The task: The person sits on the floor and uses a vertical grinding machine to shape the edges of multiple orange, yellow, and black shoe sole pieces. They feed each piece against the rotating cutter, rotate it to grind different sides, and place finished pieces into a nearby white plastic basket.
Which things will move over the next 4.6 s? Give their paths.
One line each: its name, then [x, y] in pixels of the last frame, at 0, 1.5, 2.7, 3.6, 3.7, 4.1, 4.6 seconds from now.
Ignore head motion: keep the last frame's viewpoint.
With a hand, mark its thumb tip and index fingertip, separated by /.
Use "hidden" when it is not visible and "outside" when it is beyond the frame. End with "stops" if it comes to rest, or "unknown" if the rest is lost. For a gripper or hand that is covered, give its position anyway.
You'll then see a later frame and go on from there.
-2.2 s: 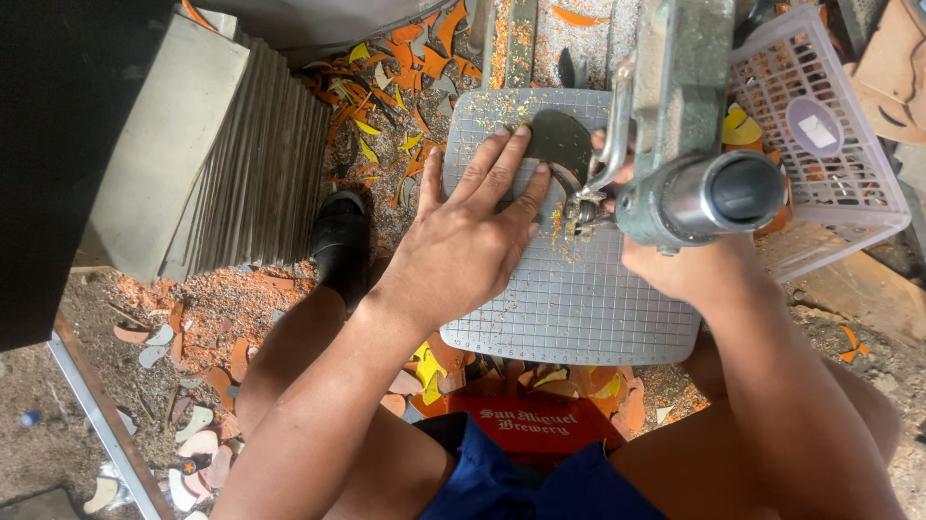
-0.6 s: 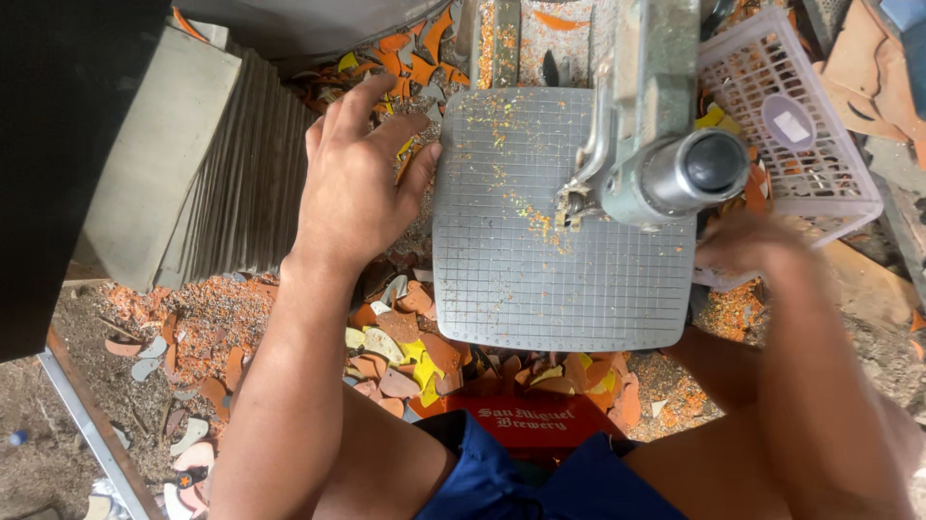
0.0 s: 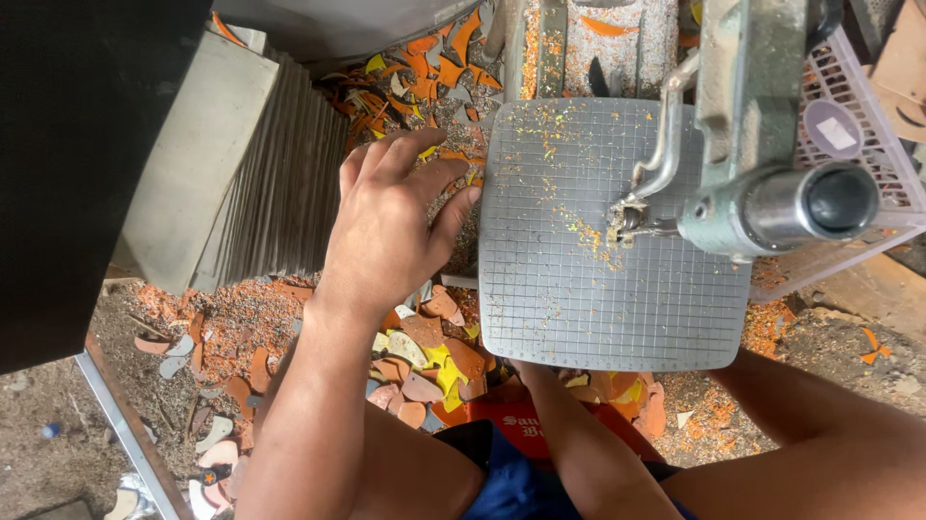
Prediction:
orange curved sole piece: hidden [623, 298] [629, 286] [627, 280] [628, 278] [629, 271] [628, 269]
left hand: [473, 195]/[460, 169] [589, 364]/[590, 317] [594, 341]/[589, 302] [603, 334]/[592, 299] [606, 330]/[594, 301] [609, 323]/[598, 291] [617, 319]/[600, 285]
right hand: [509, 338]/[515, 322] [643, 336]/[642, 294] [648, 318]/[652, 290] [653, 302]/[649, 288] [655, 296]/[653, 280] [653, 288]/[651, 271] [652, 279]/[651, 256]

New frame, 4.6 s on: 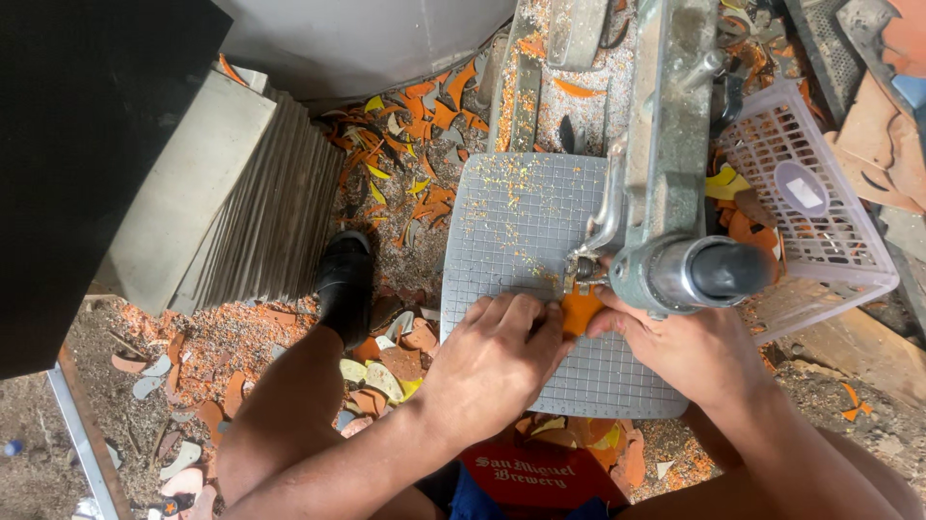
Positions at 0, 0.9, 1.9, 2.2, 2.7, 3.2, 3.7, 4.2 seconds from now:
orange curved sole piece: [580, 309] [585, 300] [583, 293] [582, 285] [576, 254] [571, 239] [568, 230] [565, 217]
left hand: [566, 358]/[552, 323] [583, 343]/[562, 313] [521, 304]/[555, 257] [537, 302]/[552, 256] [536, 299]/[547, 255] [539, 295]/[545, 252] [538, 291]/[541, 248] [542, 288]/[545, 239]
right hand: [605, 320]/[602, 298] [618, 289]/[610, 287] [571, 337]/[611, 325] [575, 330]/[616, 316] [583, 320]/[610, 288] [586, 309]/[609, 257] [593, 301]/[614, 261] [624, 277]/[610, 250]

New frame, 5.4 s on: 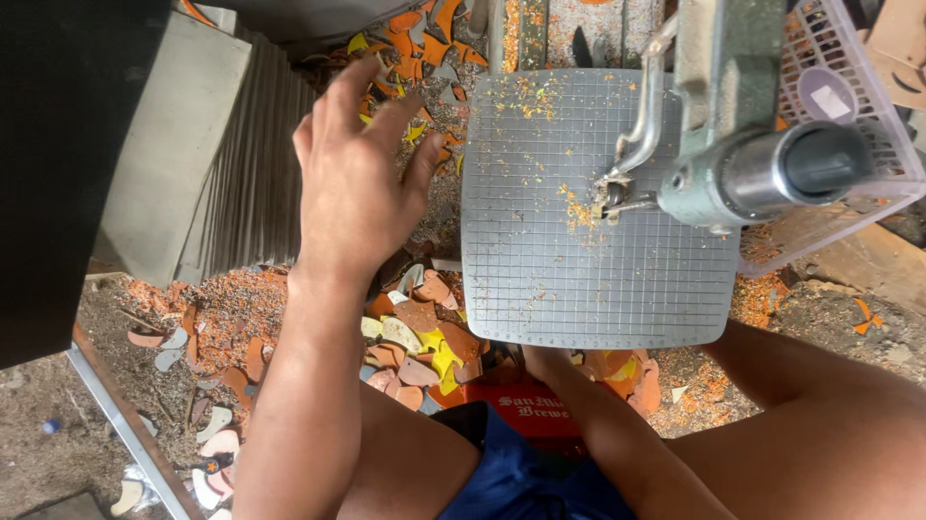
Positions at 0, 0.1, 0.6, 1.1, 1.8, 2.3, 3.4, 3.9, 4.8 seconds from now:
orange curved sole piece: hidden hidden hidden [520, 384] [598, 284] [623, 273] [595, 254] [590, 250] [608, 241]
left hand: [432, 144]/[411, 99] [434, 153]/[417, 113] [448, 154]/[433, 120] [455, 163]/[443, 132] [559, 333]/[564, 278] [572, 311]/[562, 286] [567, 307]/[549, 283] [569, 296]/[545, 278] [598, 293]/[578, 271]
right hand: [517, 345]/[514, 314] [527, 354]/[520, 319] [526, 360]/[522, 346] [602, 391]/[578, 366] [623, 313]/[634, 232] [641, 342]/[643, 305] [621, 281]/[615, 251] [622, 266]/[611, 245] [635, 247]/[630, 221]

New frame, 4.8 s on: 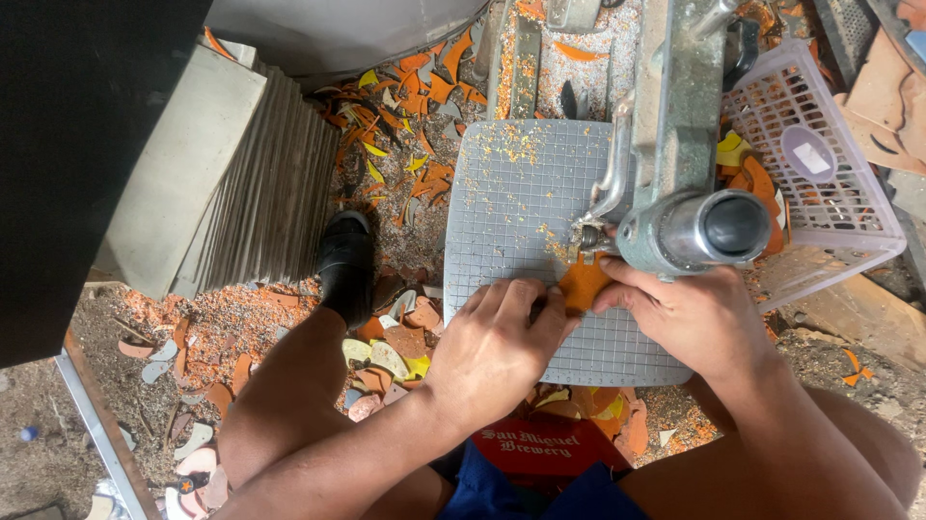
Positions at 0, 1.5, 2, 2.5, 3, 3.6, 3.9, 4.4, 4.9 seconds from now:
orange curved sole piece: [583, 283] [590, 268] [590, 262] [590, 253] [582, 232] [574, 207] [569, 199] [564, 191] [567, 163]
left hand: [571, 334]/[552, 311] [585, 320]/[556, 291] [522, 261]/[557, 219] [526, 260]/[557, 217] [523, 259]/[547, 221] [520, 257]/[544, 216] [517, 252]/[541, 213] [514, 251]/[534, 212] [526, 239]/[533, 194]
right hand: [611, 289]/[605, 264] [617, 272]/[622, 249] [559, 310]/[605, 308] [568, 304]/[614, 300] [580, 292]/[608, 222] [587, 277]/[609, 220] [595, 269]/[610, 225] [600, 255]/[610, 225] [622, 220]/[617, 163]

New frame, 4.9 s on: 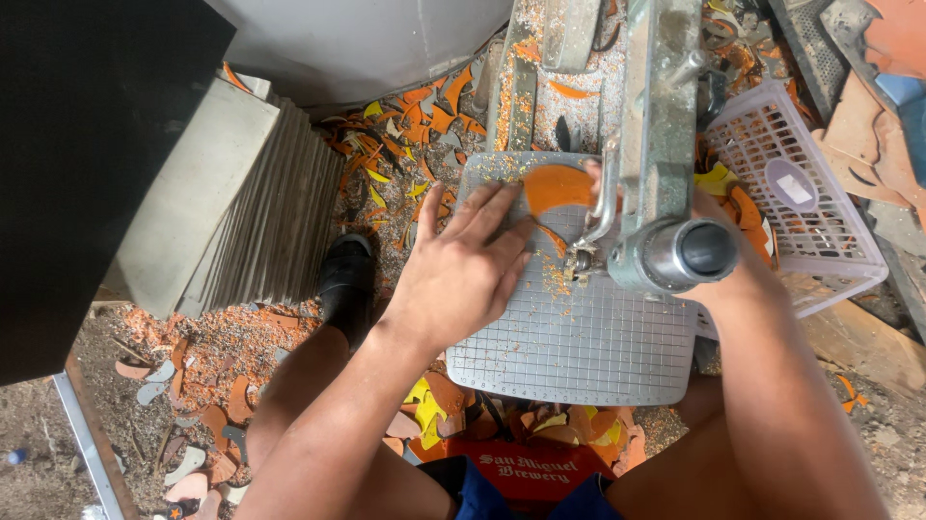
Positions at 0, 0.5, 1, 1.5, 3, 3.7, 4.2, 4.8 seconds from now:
orange curved sole piece: [558, 188] [753, 184] hidden hidden hidden hidden hidden hidden
left hand: [520, 259]/[527, 217] [513, 240]/[532, 232] [418, 175]/[408, 140] [414, 206]/[405, 186] [543, 374]/[538, 318] [538, 368]/[541, 314] [542, 367]/[542, 312] [547, 368]/[542, 312]
right hand: [611, 242]/[605, 189] [751, 225]/[790, 203] [588, 327]/[600, 309] [550, 342]/[559, 328] [571, 364]/[583, 321] [565, 356]/[582, 317] stops

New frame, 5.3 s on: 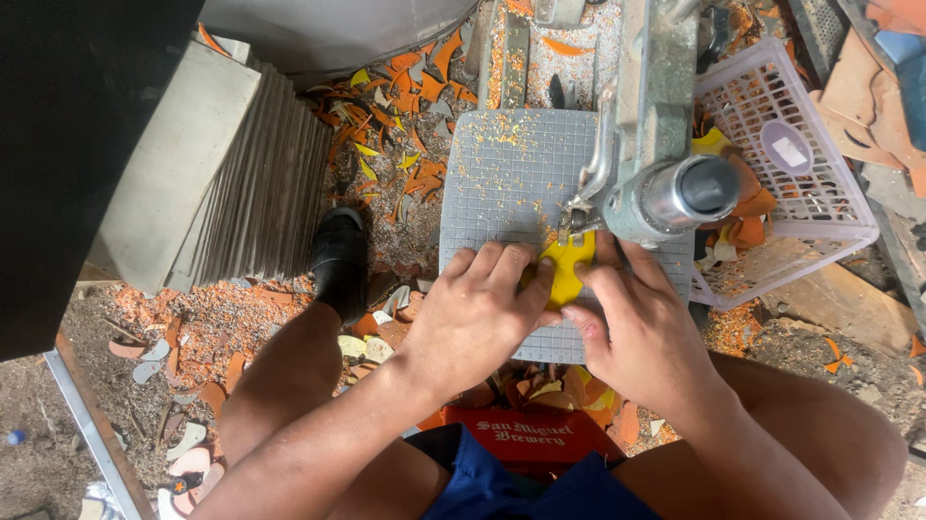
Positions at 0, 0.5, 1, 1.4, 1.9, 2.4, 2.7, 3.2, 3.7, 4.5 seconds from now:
yellow curved sole piece: [567, 266] [574, 266] [579, 263] [581, 265] [571, 256] [571, 253] [571, 246] [572, 227] [567, 206] [559, 188]
left hand: [552, 322]/[542, 273] [576, 316]/[554, 264] [584, 311]/[556, 259] [591, 303]/[558, 268] [538, 284]/[547, 232] [537, 284]/[544, 229] [537, 278]/[546, 223] [539, 274]/[544, 218] [538, 268]/[541, 212] [536, 263]/[539, 203]
right hand: [574, 312]/[584, 277] [592, 307]/[590, 269] [608, 302]/[596, 265] [616, 300]/[596, 256] [558, 292]/[586, 275] [571, 290]/[585, 273] [580, 283]/[584, 267] [585, 268]/[591, 257] [590, 256]/[607, 241] [591, 244]/[612, 200]

